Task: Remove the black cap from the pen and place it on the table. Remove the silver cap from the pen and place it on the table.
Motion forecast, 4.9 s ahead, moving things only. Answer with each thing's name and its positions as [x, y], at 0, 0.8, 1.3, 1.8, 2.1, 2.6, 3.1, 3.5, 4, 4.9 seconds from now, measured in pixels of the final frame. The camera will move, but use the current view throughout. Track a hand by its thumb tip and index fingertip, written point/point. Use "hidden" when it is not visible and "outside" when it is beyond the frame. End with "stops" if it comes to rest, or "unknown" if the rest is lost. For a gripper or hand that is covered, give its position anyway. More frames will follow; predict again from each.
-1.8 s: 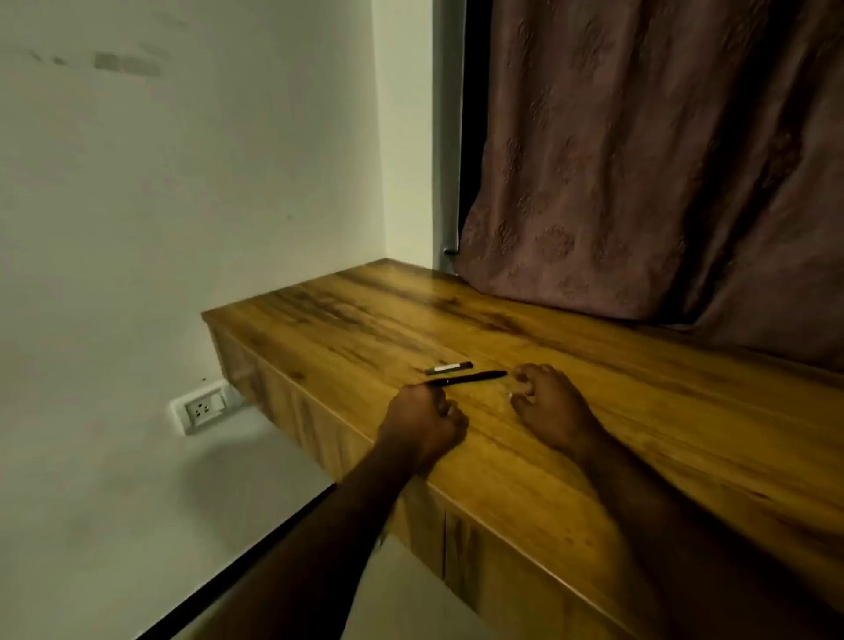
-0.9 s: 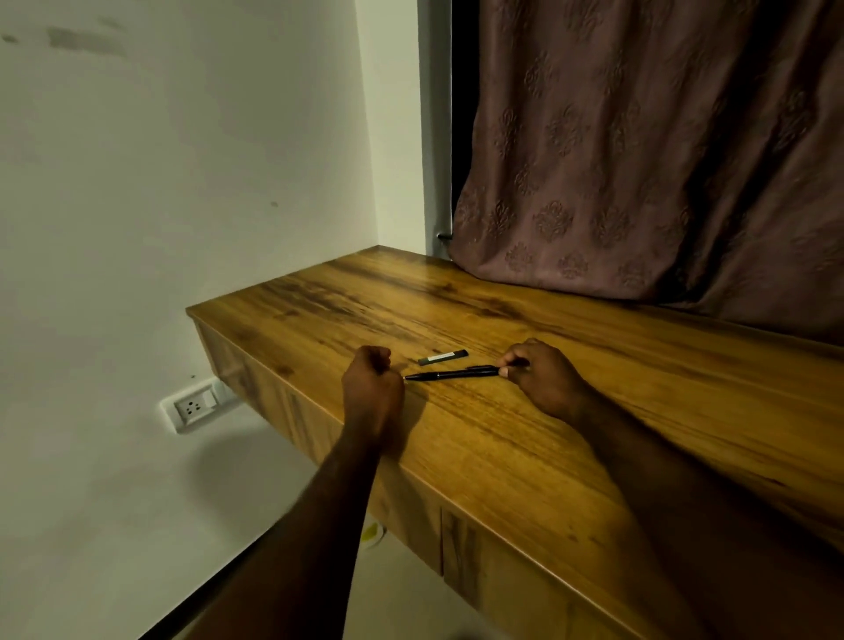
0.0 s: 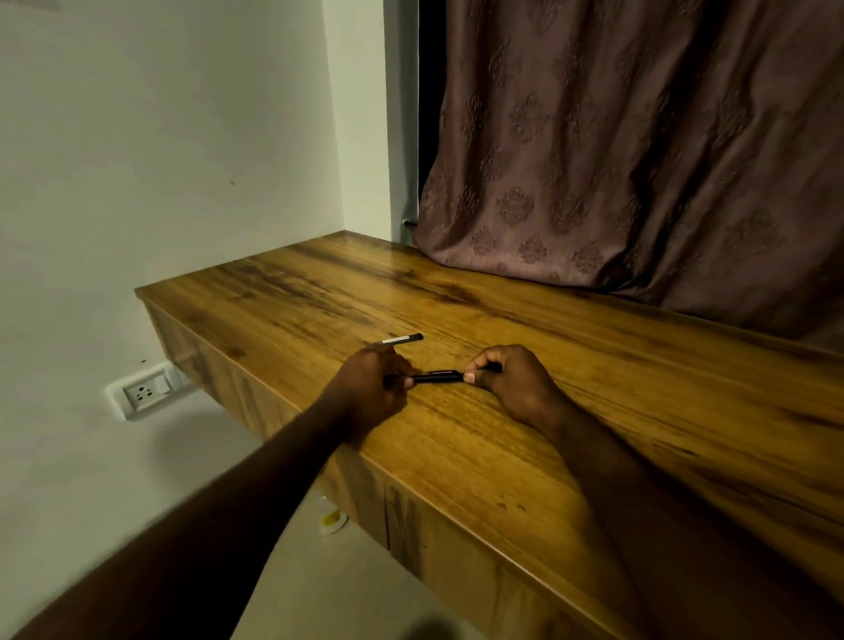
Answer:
thin pencil lead: hidden [467, 374] [467, 377] [466, 377] [469, 374] [470, 373] [516, 353] [508, 367] [508, 371] hidden
right hand: [464, 376]/[464, 376] [509, 348]/[503, 344] [508, 358]/[492, 359] [503, 355]/[494, 340] [496, 357]/[498, 359] [472, 372]/[472, 373] [527, 355]/[527, 356] [512, 370]/[515, 374] [511, 373]/[516, 377] [448, 384]/[445, 375]

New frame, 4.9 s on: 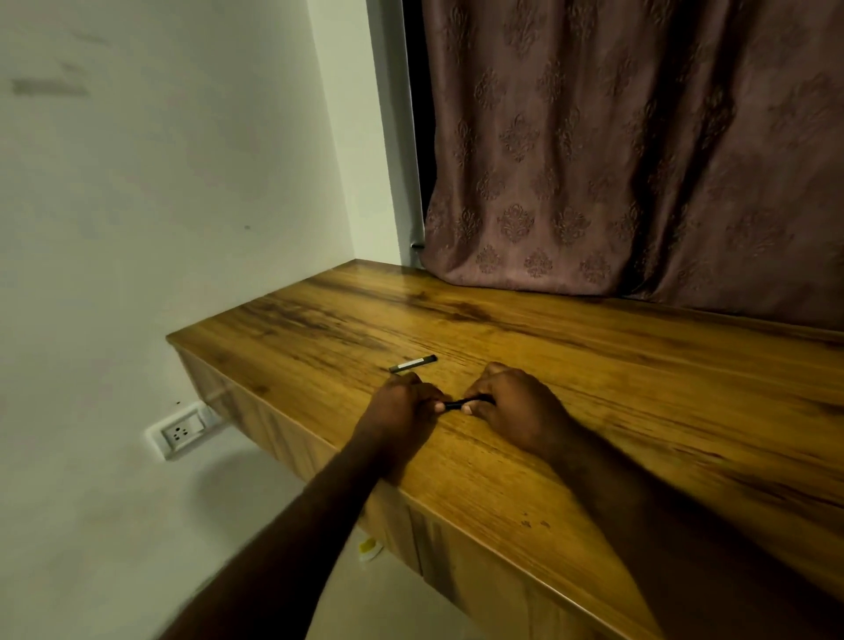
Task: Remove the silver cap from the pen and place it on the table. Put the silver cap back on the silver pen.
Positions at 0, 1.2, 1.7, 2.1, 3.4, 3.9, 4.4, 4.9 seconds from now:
black mechanical pencil: [451, 405] [481, 403] stops
slim lead case with silver-white label: [413, 364] [410, 351] [476, 388] [479, 395] [469, 390] [478, 394] [489, 405] [491, 397]
square black lead case cap: [433, 358] [426, 340] [497, 382] [500, 387] [545, 420] [551, 419] hidden hidden
left hand: [439, 405]/[446, 403] [404, 360]/[401, 365] [484, 406]/[474, 392] [485, 402]/[470, 397] [465, 393]/[459, 386] [478, 401]/[473, 391] [492, 411]/[485, 393] [473, 405]/[478, 383]
right hand: [462, 404]/[460, 395] [532, 363]/[526, 368] [498, 371]/[492, 384] [506, 374]/[501, 393] [534, 424]/[524, 423] [586, 385]/[581, 381] [513, 405]/[507, 410] [509, 412]/[501, 414]

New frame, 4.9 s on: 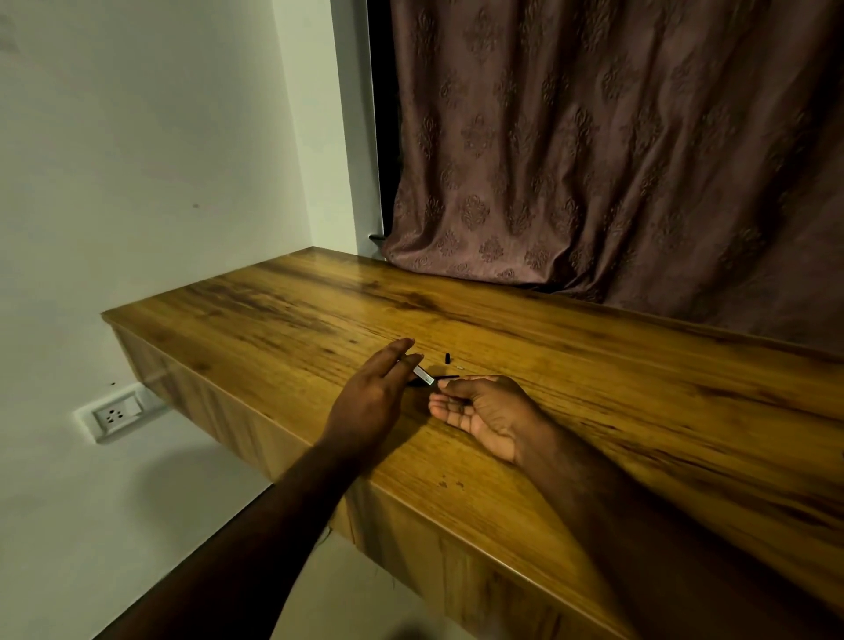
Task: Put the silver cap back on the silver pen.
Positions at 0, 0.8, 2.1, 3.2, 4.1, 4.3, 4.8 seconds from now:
slim lead case with silver-white label: [421, 373] [422, 373] [422, 372] [420, 371] [418, 370] [413, 366] [408, 362]
left hand: [405, 381]/[413, 362] [429, 380]/[425, 370] [410, 377]/[414, 365] [417, 378]/[413, 365] [402, 371]/[410, 359] [401, 366]/[408, 358] [396, 366]/[404, 356]
right hand: [438, 388]/[431, 390] [445, 374]/[436, 378] [449, 373]/[439, 379] [444, 378]/[437, 387] [453, 375]/[448, 380] [455, 372]/[450, 378] [464, 361]/[457, 368]

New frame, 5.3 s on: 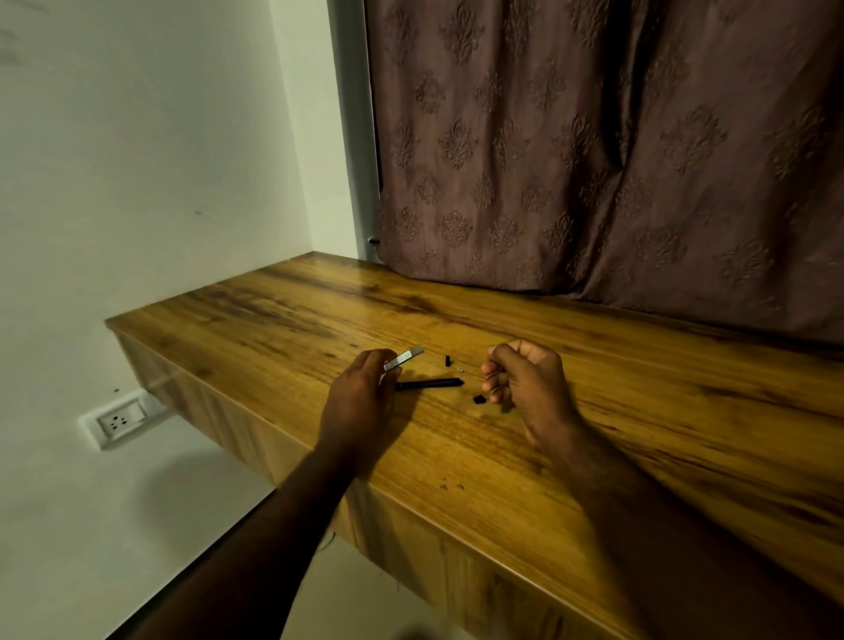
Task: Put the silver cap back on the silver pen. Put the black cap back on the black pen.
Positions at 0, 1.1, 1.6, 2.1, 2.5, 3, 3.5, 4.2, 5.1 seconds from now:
slim lead case with silver-white label: [401, 359] [394, 357] [395, 358] [395, 357] [396, 358] [394, 359] [403, 364] [420, 375] [425, 376]
square black lead case cap: [479, 400] [479, 400] [479, 400] [479, 400] [479, 400] [479, 400] [480, 397] [450, 366] [449, 372]
thin pencil lead: [479, 351] hidden hidden [460, 362] [461, 366] stops
left hand: [395, 367]/[397, 359] [398, 370]/[392, 368] [398, 371]/[393, 369] [398, 371]/[393, 370] [398, 371]/[393, 370] [398, 370]/[393, 368] [409, 376]/[403, 374] [428, 383]/[422, 377] [409, 385]/[415, 371]
right hand: [493, 350]/[488, 359] [471, 342]/[469, 349] [492, 345]/[488, 352] [470, 370]/[477, 382] [466, 376]/[476, 388] [479, 379]/[479, 383] [472, 392]/[476, 393] [458, 365]/[451, 357] [458, 372]/[452, 364]

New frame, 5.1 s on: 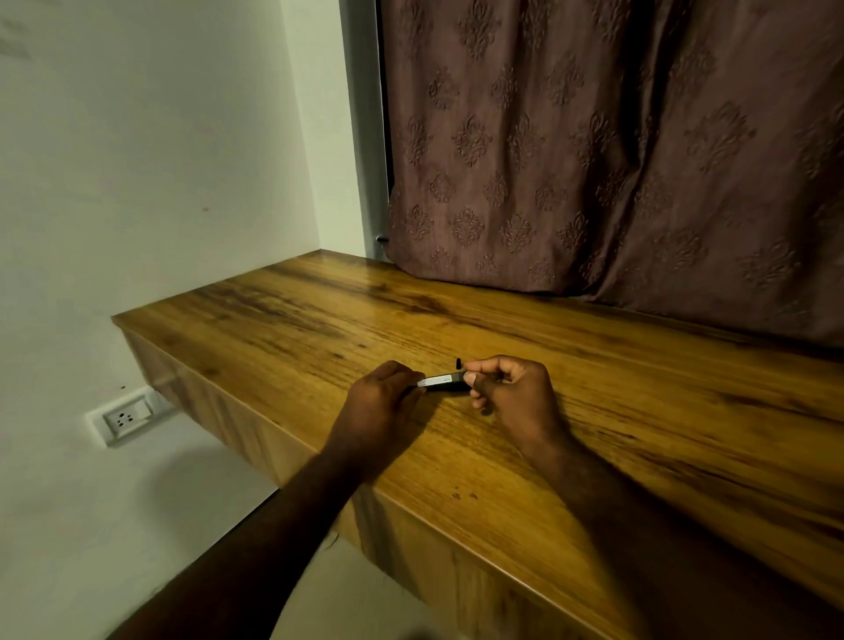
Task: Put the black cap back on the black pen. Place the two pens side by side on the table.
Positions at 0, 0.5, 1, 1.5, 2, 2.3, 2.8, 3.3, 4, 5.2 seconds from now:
black mechanical pencil: [433, 388] [433, 388] [433, 388] [433, 388] [427, 386] [426, 387] [418, 377] [410, 357] [406, 353] [410, 368]
slim lead case with silver-white label: [438, 380] [351, 351] [373, 359] stops
square black lead case cap: [462, 376] [370, 347] [391, 355] stops
thin pencil lead: [474, 372] [474, 372] [474, 372] [474, 372] [474, 372] hidden hidden hidden [476, 373] [450, 476]
left hand: [420, 389]/[427, 374] [337, 359]/[336, 348] [362, 369]/[358, 361] [367, 376]/[356, 379] [427, 390]/[426, 374] [419, 388]/[422, 381] [415, 378]/[404, 386] [415, 371]/[397, 367] [404, 365]/[396, 364] [417, 379]/[400, 371]
right hand: [470, 376]/[465, 367] [487, 360]/[482, 362] [485, 358]/[478, 359] [507, 355]/[504, 361] [481, 369]/[491, 384] [461, 366]/[482, 379] [481, 364]/[488, 379] [480, 370]/[490, 373] [481, 379]/[480, 374] [454, 592]/[459, 543]

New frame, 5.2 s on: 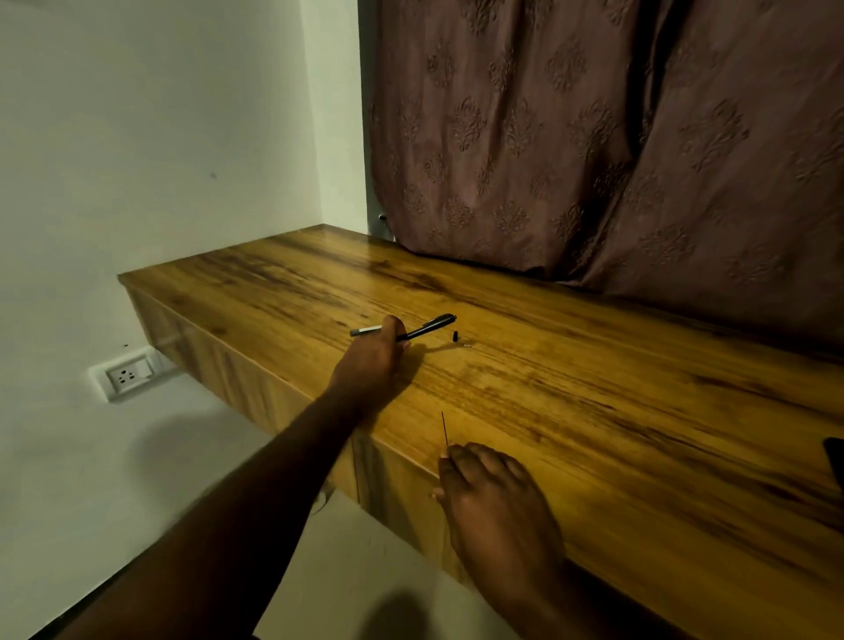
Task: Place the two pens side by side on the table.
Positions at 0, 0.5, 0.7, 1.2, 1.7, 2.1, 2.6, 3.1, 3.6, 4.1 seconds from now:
black mechanical pencil: [413, 334] [409, 333] [410, 331] [408, 327] [421, 310] [424, 320] [437, 324] [469, 335] stops
thin pencil lead: [444, 430] [437, 436] [434, 450] [474, 355] hidden hidden hidden hidden hidden hidden
left hand: [418, 345]/[402, 337] [420, 343]/[399, 337] [419, 341]/[400, 335] [409, 340]/[400, 335] [435, 315]/[437, 319] [440, 323]/[440, 336] [456, 323]/[449, 335] [478, 340]/[467, 339] [472, 339]/[465, 333] [481, 337]/[469, 332]
right hand: [443, 529]/[450, 488] [432, 484]/[447, 464] [439, 509]/[440, 482] [481, 355]/[472, 358] [484, 335]/[475, 340] [472, 343]/[465, 348] [454, 362]/[450, 367] [523, 317]/[522, 314] [523, 317]/[519, 314] [514, 323]/[510, 318]

